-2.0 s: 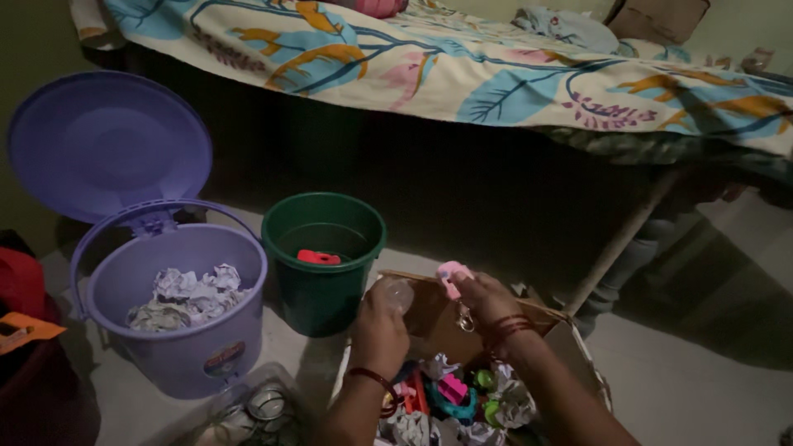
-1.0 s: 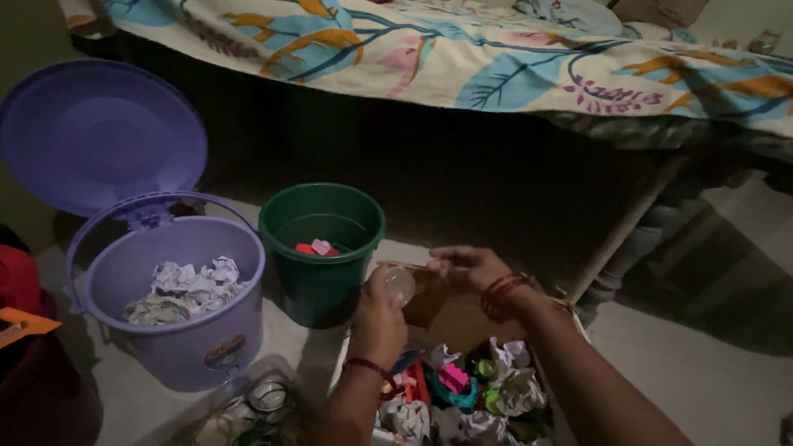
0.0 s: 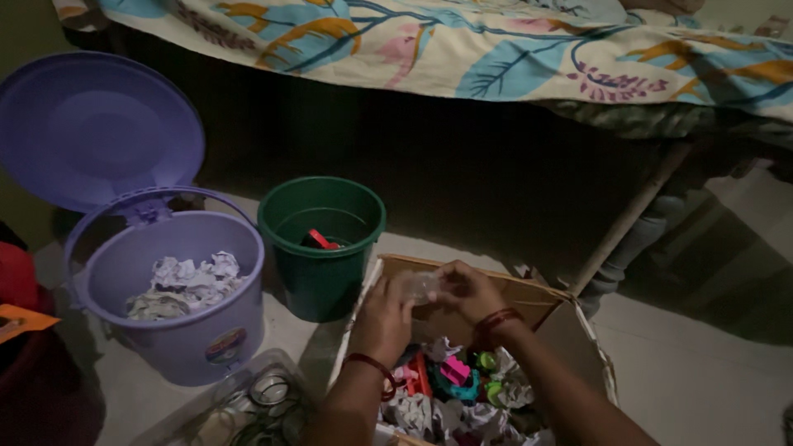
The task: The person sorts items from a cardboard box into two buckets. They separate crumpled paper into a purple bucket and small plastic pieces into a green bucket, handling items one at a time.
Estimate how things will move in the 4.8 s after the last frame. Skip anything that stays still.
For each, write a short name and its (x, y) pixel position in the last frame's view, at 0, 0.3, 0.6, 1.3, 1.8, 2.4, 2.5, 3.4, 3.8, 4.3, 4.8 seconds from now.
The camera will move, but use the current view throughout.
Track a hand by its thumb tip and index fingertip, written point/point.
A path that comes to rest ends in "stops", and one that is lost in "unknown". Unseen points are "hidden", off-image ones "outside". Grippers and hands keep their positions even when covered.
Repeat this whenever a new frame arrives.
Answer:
small clear plastic cup: (420, 287) (418, 283) (427, 273) (349, 164) hidden hidden hidden hidden hidden hidden hidden
left hand: (408, 303)/(402, 273) (404, 294)/(400, 269) (392, 296)/(399, 266) (396, 300)/(403, 281) (394, 299)/(402, 282) (419, 297)/(430, 255) (426, 307)/(430, 256) (411, 300)/(425, 258) (410, 300)/(427, 257) (413, 308)/(423, 260) (414, 308)/(424, 260)
right hand: (429, 297)/(433, 279) (428, 294)/(431, 279) (432, 284)/(441, 274) (408, 177)/(425, 172) (485, 303)/(503, 261) (485, 314)/(498, 271) (490, 305)/(499, 266) (489, 297)/(496, 267) (491, 299)/(494, 269) (451, 313)/(448, 285) (453, 382)/(449, 375)

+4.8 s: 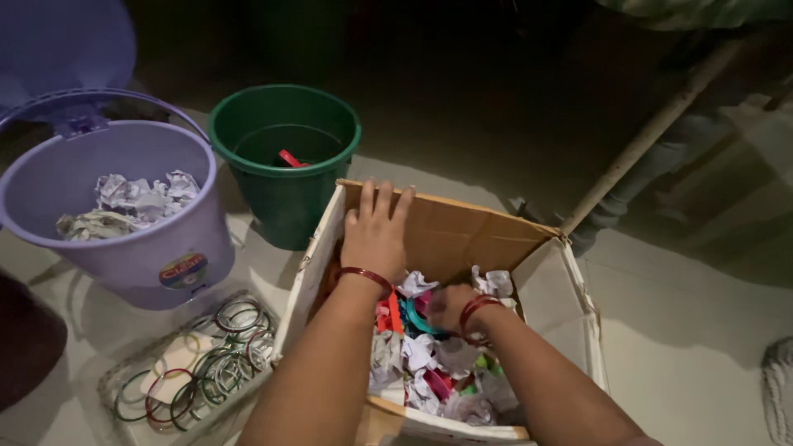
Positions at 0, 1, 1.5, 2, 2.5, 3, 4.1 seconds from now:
teal curved plastic handle: (418, 322) (414, 295) (434, 277) (427, 295) (427, 286) (459, 198) (451, 200)
left hand: (394, 243)/(408, 189) (391, 234)/(410, 189) (395, 240)/(410, 192) (397, 235)/(411, 190) (397, 237)/(410, 191) (390, 238)/(416, 193) (409, 219)/(402, 191)
right hand: (435, 321)/(433, 314) (432, 351)/(407, 322) (431, 323)/(422, 310) (419, 342)/(405, 319) (421, 319)/(421, 313) (473, 234)/(468, 222) (447, 240)/(458, 234)

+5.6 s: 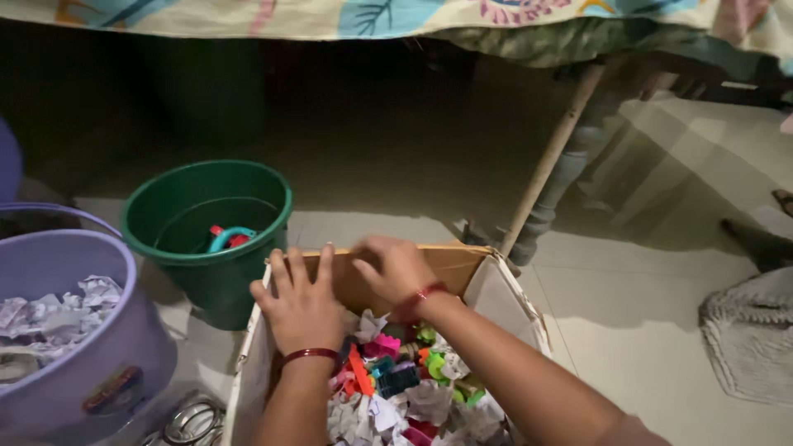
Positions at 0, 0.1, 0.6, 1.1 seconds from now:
left hand: (328, 296)/(324, 248) (321, 293)/(323, 245) (319, 283)/(324, 241) (320, 281)/(326, 242)
right hand: (357, 261)/(357, 249) (386, 273)/(382, 262) (417, 305)/(426, 293) (424, 353)/(413, 309)

